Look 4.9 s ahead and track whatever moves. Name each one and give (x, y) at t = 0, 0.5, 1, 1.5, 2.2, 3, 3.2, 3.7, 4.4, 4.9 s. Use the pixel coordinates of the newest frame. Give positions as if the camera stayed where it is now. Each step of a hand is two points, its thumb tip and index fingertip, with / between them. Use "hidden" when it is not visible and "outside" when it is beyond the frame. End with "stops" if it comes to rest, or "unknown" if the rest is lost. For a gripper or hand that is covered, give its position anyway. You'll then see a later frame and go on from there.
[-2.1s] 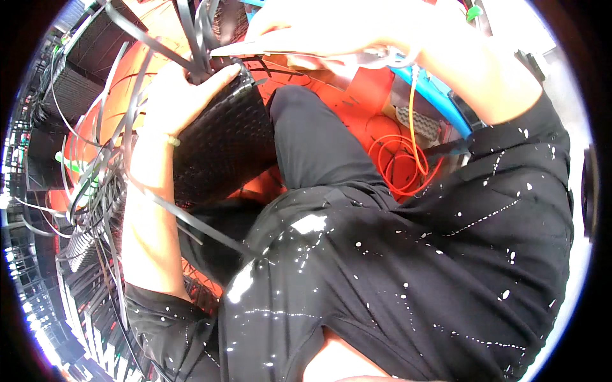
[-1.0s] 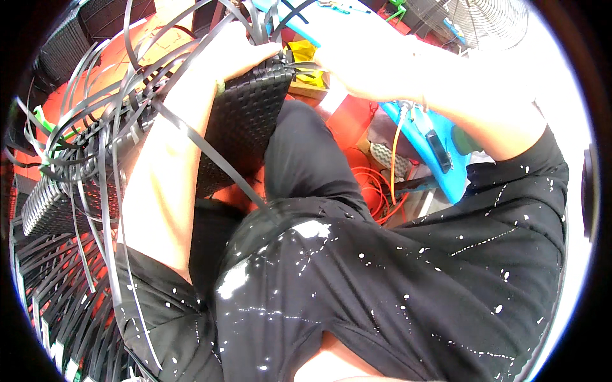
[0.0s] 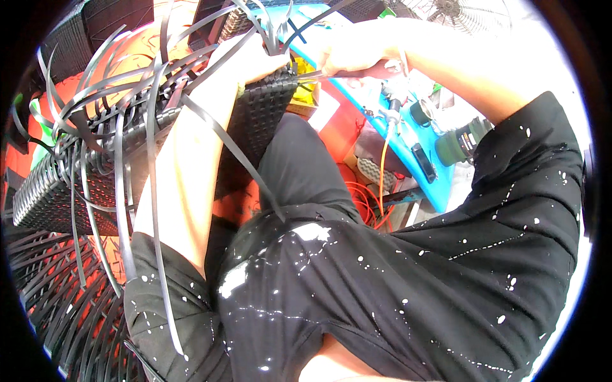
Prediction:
black woven wicker panel: (229, 134) (240, 124) (215, 136) (203, 130) (198, 133) (186, 141) (189, 136) (185, 132) (179, 145) (215, 139)
curved metal weaving tool: (314, 75) (312, 76) (307, 78) (305, 66) (301, 73) (296, 90) (301, 85) (275, 121) (328, 112) (339, 110)
left hand: (288, 59)/(274, 42) (298, 57)/(280, 43) (283, 54)/(261, 43) (279, 52)/(255, 41) (273, 55)/(256, 48) (259, 60)/(245, 54) (257, 61)/(246, 53) (256, 55)/(245, 41) (252, 86)/(244, 71) (252, 89)/(251, 63)
right hand: (327, 72)/(340, 83) (324, 72)/(329, 78) (320, 80)/(313, 79) (315, 75)/(315, 64) (309, 86)/(316, 75) (309, 107)/(313, 97) (305, 98)/(310, 91) (310, 134)/(302, 127) (364, 138)/(348, 117) (372, 137)/(356, 115)

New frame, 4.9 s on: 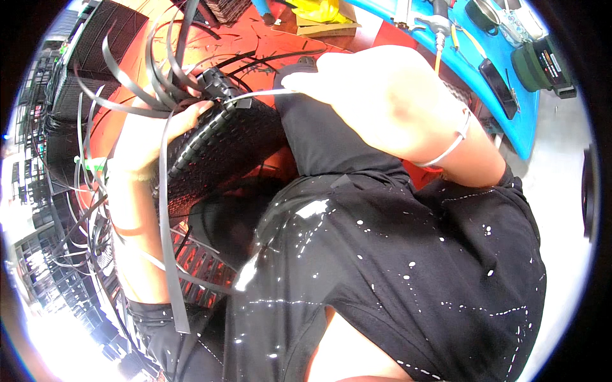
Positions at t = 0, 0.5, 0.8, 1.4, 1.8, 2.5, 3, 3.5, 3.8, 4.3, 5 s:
black woven wicker panel: (196, 162) (193, 168) (179, 179) (189, 161) (192, 132) (185, 155) (178, 165) (176, 165) (173, 154) (182, 173) (183, 162)
curved metal weaving tool: (273, 93) (281, 80) (270, 89) outside (462, 24) hidden hidden hidden hidden hidden hidden
yellow-handled pliers: (462, 34) (462, 34) (462, 34) (462, 34) (462, 34) (451, 27) (450, 32) (476, 24) (309, 41) (212, 115) (217, 97)
left hand: (200, 108)/(196, 75) (182, 112)/(179, 81) (181, 91)/(188, 85) (204, 57)/(208, 61) (173, 55)/(180, 53) (157, 76)/(165, 69) (166, 70)/(176, 69) (174, 60)/(183, 55) (168, 64)/(179, 62) (167, 87)/(179, 79) (162, 79)/(171, 73)
right hand: (333, 100)/(300, 83) (317, 91)/(296, 78) (307, 98)/(287, 87) (382, 21)/outside (459, 42)/(461, 31) (441, 19)/(460, 26) (444, 43)/(470, 41) (489, 22)/(480, 29) (367, 59)/(352, 21) (322, 97)/(299, 53) (329, 74)/(303, 37)

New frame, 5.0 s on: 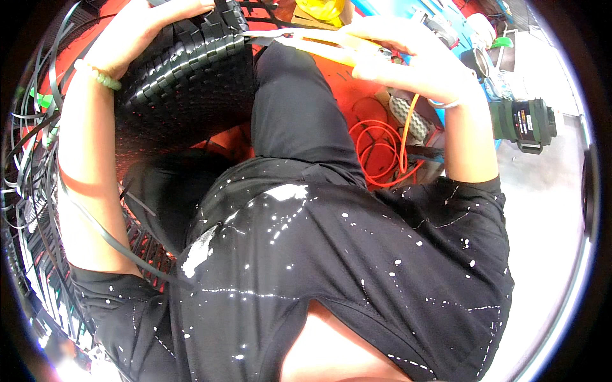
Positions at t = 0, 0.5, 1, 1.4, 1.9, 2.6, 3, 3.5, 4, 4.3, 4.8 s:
black woven wicker panel: (164, 107) (163, 103) (166, 105) (163, 107) (162, 111) (175, 106) (170, 111) (176, 105) (177, 98) stops
yellow-handled pliers: (314, 43) (314, 33) (325, 42) (313, 42) (320, 35) (338, 42) (333, 32) (336, 35) (337, 30) (335, 29) (314, 22)
left hand: (188, 6)/(196, 6) outside/(208, 0) (205, 1)/(210, 1) (207, 1)/(214, 2) outside/(219, 0) outside outside outside outside outside outside
right hand: (362, 76)/(348, 33) (362, 66)/(356, 44) (359, 72)/(347, 34) (346, 76)/(349, 41) (344, 70)/(351, 29) (332, 47)/(343, 71) (325, 61)/(370, 40) (341, 68)/(366, 34) (347, 56)/(361, 22) (334, 58)/(359, 31) (322, 43)/(355, 11)

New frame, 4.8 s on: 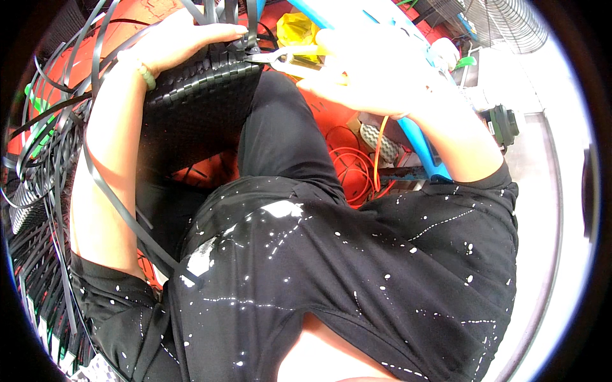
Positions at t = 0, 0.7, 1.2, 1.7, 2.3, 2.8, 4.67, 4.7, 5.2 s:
black woven wicker panel: (174, 122) (177, 124) (180, 124) (193, 118) (195, 115) (190, 119) stops
yellow-handled pliers: (301, 61) (315, 61) (317, 61) (321, 57) (321, 62) (310, 60) (306, 55) stops
left hand: (231, 33)/(225, 36) (242, 33)/(235, 31) (248, 31)/(233, 31) (258, 32)/(244, 32) (258, 32)/(245, 28) (250, 34)/(241, 29) (263, 32)/(249, 29) (261, 32)/(248, 27) (256, 32)/(243, 33)
right hand: (308, 80)/(335, 52) (321, 85)/(342, 61) (322, 84)/(353, 66) (329, 80)/(359, 61) (321, 85)/(341, 61) (316, 87)/(331, 51) (320, 83)/(321, 45) (320, 83)/(321, 46) (323, 70)/(319, 36)

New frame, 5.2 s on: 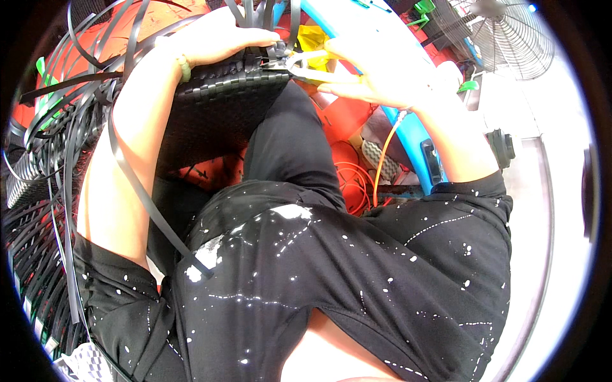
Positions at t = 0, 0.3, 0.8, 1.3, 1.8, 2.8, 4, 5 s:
yellow-handled pliers: (314, 66) (316, 75) (309, 72) (307, 69) (305, 70) (310, 78) (313, 79) (314, 75)
left hand: (270, 40)/(255, 40) (273, 39)/(261, 37) (266, 42)/(253, 37) (271, 41)/(255, 34) (281, 41)/(272, 36) (268, 42)/(254, 43) (278, 42)/(263, 42) (274, 45)/(263, 41)
right hand: (331, 85)/(331, 50) (325, 100)/(333, 67) (318, 99)/(333, 73) (319, 92)/(323, 58) (319, 98)/(326, 57) (318, 104)/(317, 60) (324, 106)/(324, 65) (320, 97)/(343, 67)

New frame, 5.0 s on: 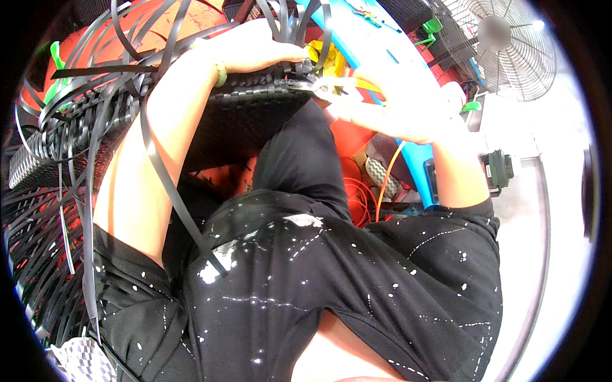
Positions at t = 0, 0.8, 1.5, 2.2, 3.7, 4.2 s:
black woven wicker panel: (212, 126) (217, 121) (215, 121) (218, 110) (234, 126) (230, 137)
yellow-handled pliers: (339, 91) (331, 87) (327, 90) (353, 73) (278, 32) (279, 38)
left hand: (302, 57)/(290, 52) (305, 57)/(297, 50) (304, 55)/(296, 51) (286, 48)/(284, 51) (254, 117)/(254, 80) (253, 118)/(245, 97)
right hand: (345, 113)/(366, 85) (338, 112)/(352, 77) (330, 111)/(346, 85) (312, 96)/(336, 51) (247, 60)/(249, 43) (249, 66)/(249, 54)

